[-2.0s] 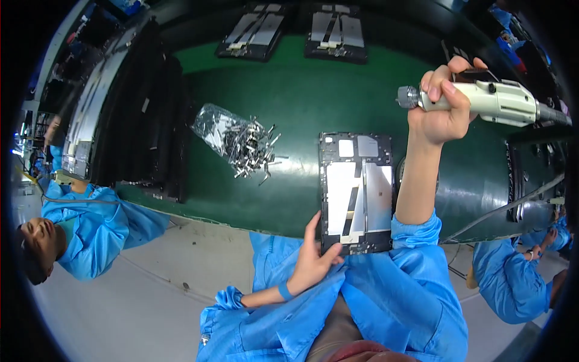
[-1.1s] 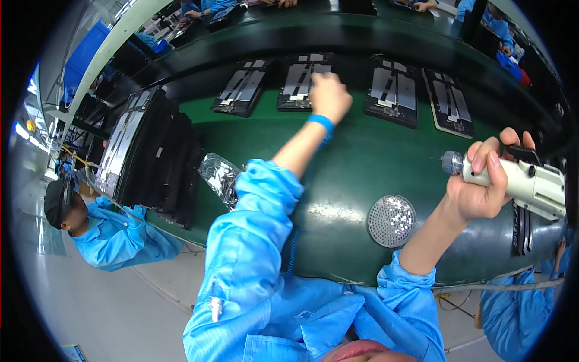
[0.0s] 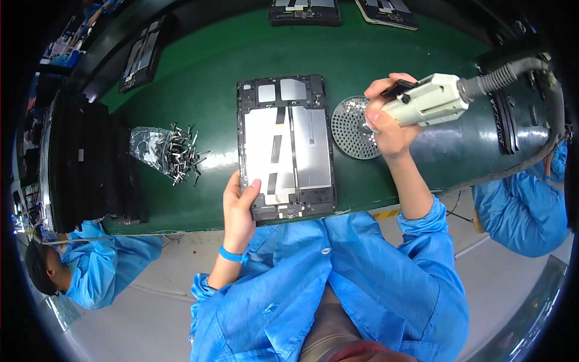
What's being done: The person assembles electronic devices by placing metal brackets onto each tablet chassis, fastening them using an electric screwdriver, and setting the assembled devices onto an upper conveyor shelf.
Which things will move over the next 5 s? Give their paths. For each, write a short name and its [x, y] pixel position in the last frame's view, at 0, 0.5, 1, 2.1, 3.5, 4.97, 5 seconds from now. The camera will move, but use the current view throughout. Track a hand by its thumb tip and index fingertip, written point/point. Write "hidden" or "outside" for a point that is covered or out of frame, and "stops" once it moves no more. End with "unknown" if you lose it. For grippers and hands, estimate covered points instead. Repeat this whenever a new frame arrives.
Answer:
white electric screwdriver: [423, 102] [408, 107] [398, 104] [404, 98] [382, 67] [267, 49] [266, 51]
black tablet chassis: [286, 148] [290, 148] [289, 146] [288, 147] [280, 158] stops
small metal bracket: hidden hidden hidden hidden [207, 155] [258, 108] [258, 109]
left hand: [256, 181]/[256, 168] [260, 191]/[247, 168] [260, 189]/[249, 170] [262, 189]/[250, 169] [202, 160]/[200, 160] [252, 107]/[251, 106] [252, 107]/[251, 106]
right hand: [375, 110]/[392, 72] [357, 122]/[373, 82] [351, 118]/[363, 82] [351, 111]/[368, 69] [332, 85]/[343, 28] [230, 80]/[236, 39] [230, 79]/[237, 40]

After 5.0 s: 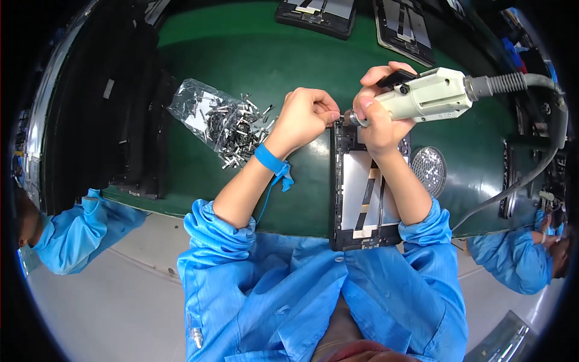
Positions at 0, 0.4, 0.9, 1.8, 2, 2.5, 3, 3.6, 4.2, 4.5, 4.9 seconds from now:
white electric screwdriver: [418, 98] [410, 96] [408, 96] [402, 98] [397, 95] [472, 104] [548, 167] [541, 161] [534, 160] [536, 157] [490, 171]
black tablet chassis: [366, 186] [366, 186] [366, 186] [366, 186] [366, 186] [368, 183] [427, 95] [436, 45] [418, 38] stops
tablet chassis with pale rim: [404, 29] [404, 29] [404, 29] [404, 29] [404, 29] [404, 29] [404, 29] [404, 29] [311, 7] [323, 2] [340, 153]
right hand: [368, 97]/[390, 62] [360, 97]/[380, 61] [360, 98]/[378, 62] [344, 103]/[358, 69] [342, 100]/[359, 68] [499, 155]/[442, 47] [552, 192]/[554, 116] [513, 133]/[555, 162] [518, 141]/[549, 155] [523, 129]/[538, 126] [471, 164]/[481, 145]

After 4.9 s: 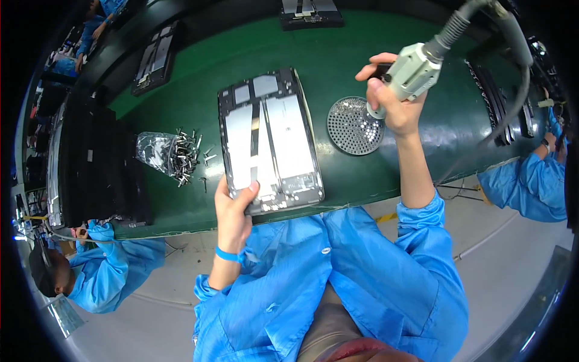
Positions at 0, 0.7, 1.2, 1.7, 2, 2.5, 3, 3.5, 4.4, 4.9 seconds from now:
white electric screwdriver: [407, 77] [403, 98] [393, 104] [394, 106] [391, 125] [389, 113] [394, 90] [370, 71] [361, 81] [356, 88]
tablet chassis with pale rim: [269, 142] [277, 146] [276, 146] [277, 146] [275, 146] [276, 146] [276, 146] [258, 155] stops
left hand: [256, 184]/[247, 166] [252, 190]/[234, 165] [246, 187]/[235, 168] [246, 186]/[235, 168] [246, 187]/[235, 168] [246, 186]/[235, 168] [247, 187]/[237, 168] [303, 170]/[295, 146] [297, 167]/[291, 165] [217, 177]/[211, 172]
right hand: [374, 82]/[375, 56] [362, 112]/[373, 76] [352, 121]/[359, 84] [350, 123]/[360, 82] [341, 140]/[341, 108] [341, 129]/[346, 91] [351, 112]/[363, 66] [331, 100]/[342, 31] [310, 122]/[321, 34] [322, 114]/[336, 29]

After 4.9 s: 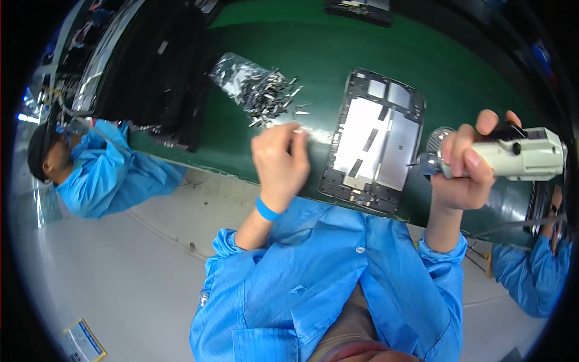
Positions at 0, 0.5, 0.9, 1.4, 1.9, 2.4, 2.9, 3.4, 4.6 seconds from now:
white electric screwdriver: [502, 157] [494, 137] [499, 132] [494, 113] [425, 59] [408, 60] [403, 61] [400, 68] [538, 97]
tablet chassis with pale rim: [374, 142] [374, 142] [374, 142] [374, 142] [374, 142] [374, 142] [374, 142] [374, 142] [380, 152]
small metal bracket: [291, 130] [301, 124] [352, 69] [356, 71] [358, 98] [356, 99] [356, 100] [356, 99] hidden
left hand: [302, 138]/[300, 131] [297, 123]/[300, 116] [348, 66]/[348, 63] [352, 71]/[351, 68] [351, 97]/[354, 95] [350, 97]/[353, 97] [349, 98]/[352, 98] [350, 97]/[352, 96] [341, 212]/[344, 189]
right hand: [476, 158]/[507, 105] [463, 136]/[491, 86] [466, 126]/[492, 88] [456, 111]/[482, 71] [379, 63]/[398, 28] [363, 67]/[383, 34] [360, 68]/[379, 37] [350, 74]/[367, 44] unknown

